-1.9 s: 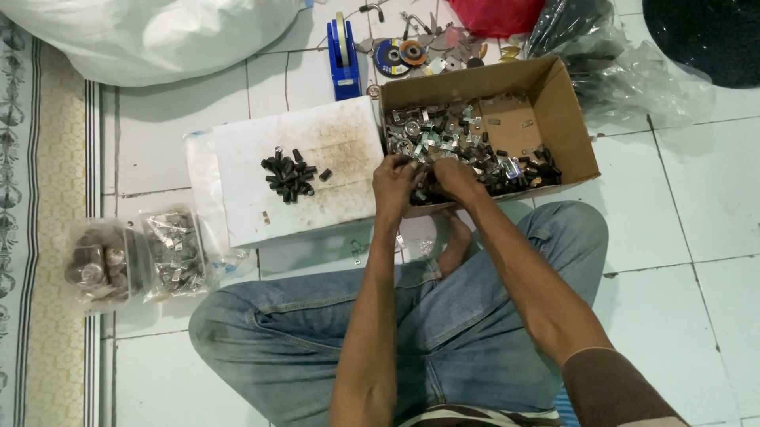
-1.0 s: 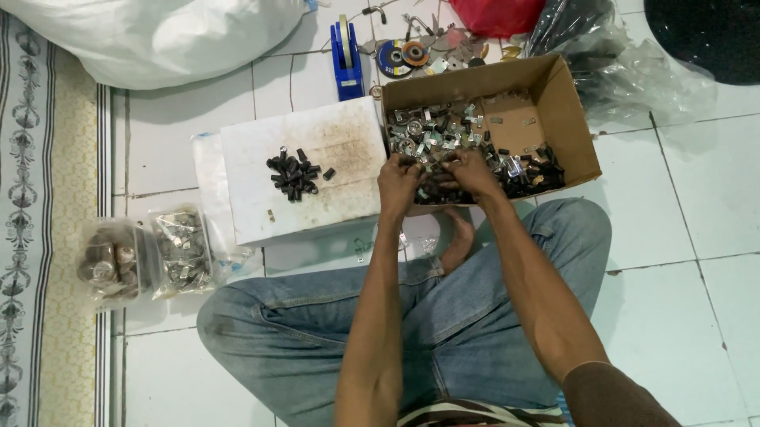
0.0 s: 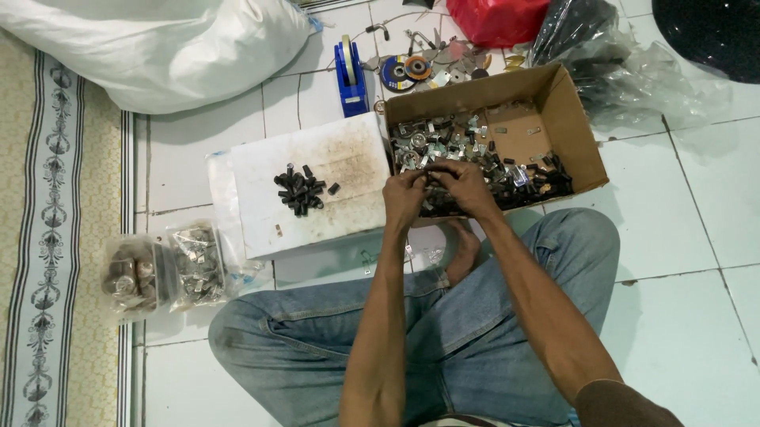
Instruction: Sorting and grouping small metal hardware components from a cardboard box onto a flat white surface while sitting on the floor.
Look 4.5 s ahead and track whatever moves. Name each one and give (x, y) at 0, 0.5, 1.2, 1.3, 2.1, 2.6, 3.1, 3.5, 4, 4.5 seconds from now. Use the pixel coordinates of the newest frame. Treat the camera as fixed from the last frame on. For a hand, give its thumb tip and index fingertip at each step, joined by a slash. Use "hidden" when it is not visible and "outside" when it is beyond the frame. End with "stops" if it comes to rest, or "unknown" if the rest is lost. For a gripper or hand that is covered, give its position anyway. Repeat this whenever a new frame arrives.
small black cylindrical cap: (425, 173) (423, 174) (421, 175) (421, 175) (422, 175) (422, 177) (420, 172) (417, 174) (395, 184) (291, 197)
left hand: (423, 180)/(425, 174) (423, 177)/(424, 173) (426, 179)/(421, 170) (425, 178)/(419, 170) (423, 181)/(422, 175) (425, 183)/(422, 177) (426, 181)/(423, 176) (420, 179)/(419, 175) (406, 183)/(400, 175) (311, 192)/(299, 188)
right hand: (434, 176)/(426, 168) (428, 175)/(427, 166) (436, 167)/(439, 155) (435, 169)/(438, 161) (428, 173)/(426, 167) (431, 177)/(425, 171) (429, 175)/(427, 167) (428, 175)/(423, 167) stops

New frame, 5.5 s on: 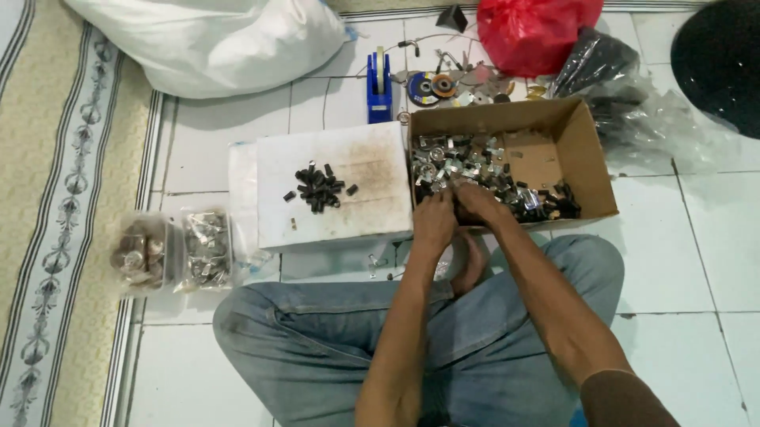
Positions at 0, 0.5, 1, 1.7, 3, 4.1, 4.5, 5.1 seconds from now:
left hand: (446, 205)/(446, 192) (437, 196)/(432, 189) (440, 190)/(445, 184) (420, 174)/(423, 160) (449, 191)/(453, 179) (444, 188)/(446, 173) (445, 189)/(448, 177) (435, 185)/(442, 175)
right hand: (458, 197)/(456, 188) (469, 191)/(462, 188) (463, 186)/(456, 180) (434, 213)/(434, 198) (454, 182)/(457, 175) (477, 195)/(479, 193) (473, 209)/(479, 205) (451, 216)/(448, 207)

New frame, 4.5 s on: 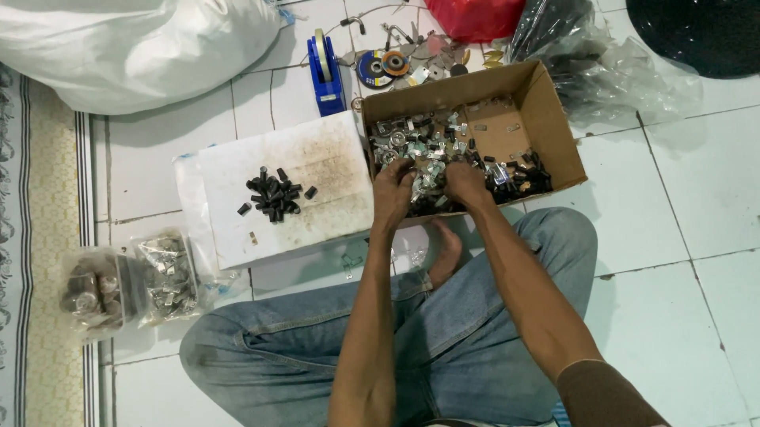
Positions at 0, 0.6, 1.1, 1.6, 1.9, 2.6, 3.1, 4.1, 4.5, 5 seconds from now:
right hand: (447, 188)/(452, 183) (425, 197)/(421, 188) (424, 175)/(424, 164) (427, 172)/(422, 164) (428, 168)/(427, 159) (425, 172)/(425, 165) (425, 172)/(419, 161) (424, 173)/(416, 165) (424, 179)/(413, 166) (429, 178)/(414, 164)

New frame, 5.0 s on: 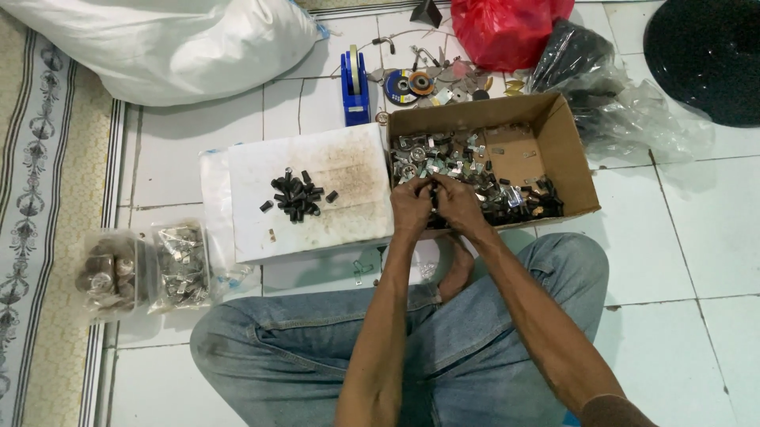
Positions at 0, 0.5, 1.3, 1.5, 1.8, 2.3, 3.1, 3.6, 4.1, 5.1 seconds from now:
small black cylindrical cap: (431, 180) (426, 183) (425, 169) (425, 165) (424, 160) (387, 196) (358, 268) (365, 329) (388, 347) (371, 286)
left hand: (425, 188)/(431, 181) (428, 186)/(430, 178) (427, 185)/(428, 181) (428, 183)/(430, 177) (426, 163)/(422, 156) (388, 208)/(381, 192) (343, 275)/(339, 265) (356, 316)/(353, 307) (377, 332)/(373, 328) (361, 290)/(359, 284)
right hand: (442, 190)/(429, 176) (456, 182)/(445, 173) (470, 179)/(469, 168) (476, 177)/(471, 166) (476, 179)/(480, 167) (477, 190)/(478, 182) (397, 278)/(401, 269) (380, 345)/(378, 340) (399, 368)/(396, 368) (385, 289)/(377, 282)

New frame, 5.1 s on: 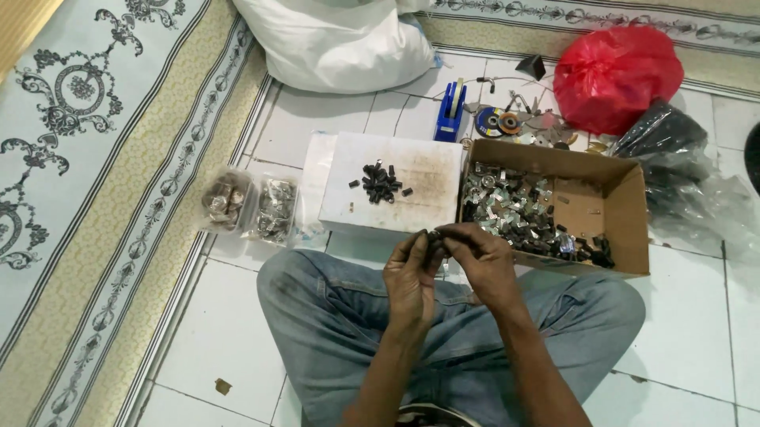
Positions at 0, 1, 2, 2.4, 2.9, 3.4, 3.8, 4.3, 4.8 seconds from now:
small black cylindrical cap: (432, 237) (389, 198) (456, 196) (474, 211) (473, 214) (473, 212) (474, 206) (481, 208) (483, 207)
left hand: (422, 241)/(422, 236) (387, 198)/(383, 196) (458, 203)/(461, 195) (473, 218)/(479, 211) (474, 219)/(477, 213) (473, 217)/(475, 213) (478, 210)/(477, 205) (484, 214)/(481, 208) (483, 214)/(481, 210)
right hand: (444, 240)/(440, 232) (399, 194)/(402, 192) (512, 204)/(510, 201) (506, 214)/(506, 213) (511, 216)/(515, 222) (513, 221)/(513, 228) (505, 198)/(509, 192) (489, 209)/(490, 199) (490, 208)/(490, 202)

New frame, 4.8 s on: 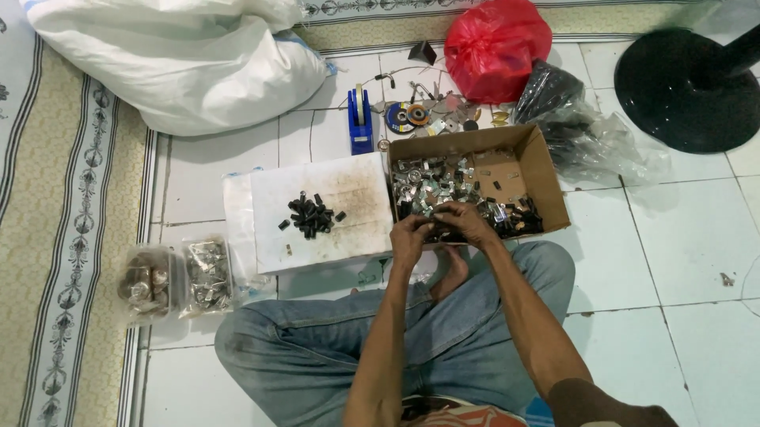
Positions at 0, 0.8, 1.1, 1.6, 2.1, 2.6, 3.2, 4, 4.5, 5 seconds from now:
small black cylindrical cap: (430, 218) (433, 212) (436, 200) (435, 195) (438, 190) (440, 192) (432, 197) stops
left hand: (432, 226)/(429, 220) (434, 216)/(430, 209) (439, 207)/(437, 198) (435, 201)/(433, 194) (435, 201)/(439, 194) (435, 206)/(437, 195) (428, 204)/(431, 195) stops
right hand: (437, 218)/(435, 212) (437, 211)/(437, 202) (443, 202)/(441, 199) (444, 201)/(438, 194) (447, 200)/(437, 191) (450, 199)/(438, 187) (440, 200)/(430, 192) (443, 198)/(431, 191) (440, 200)/(432, 190) (444, 200)/(441, 193)

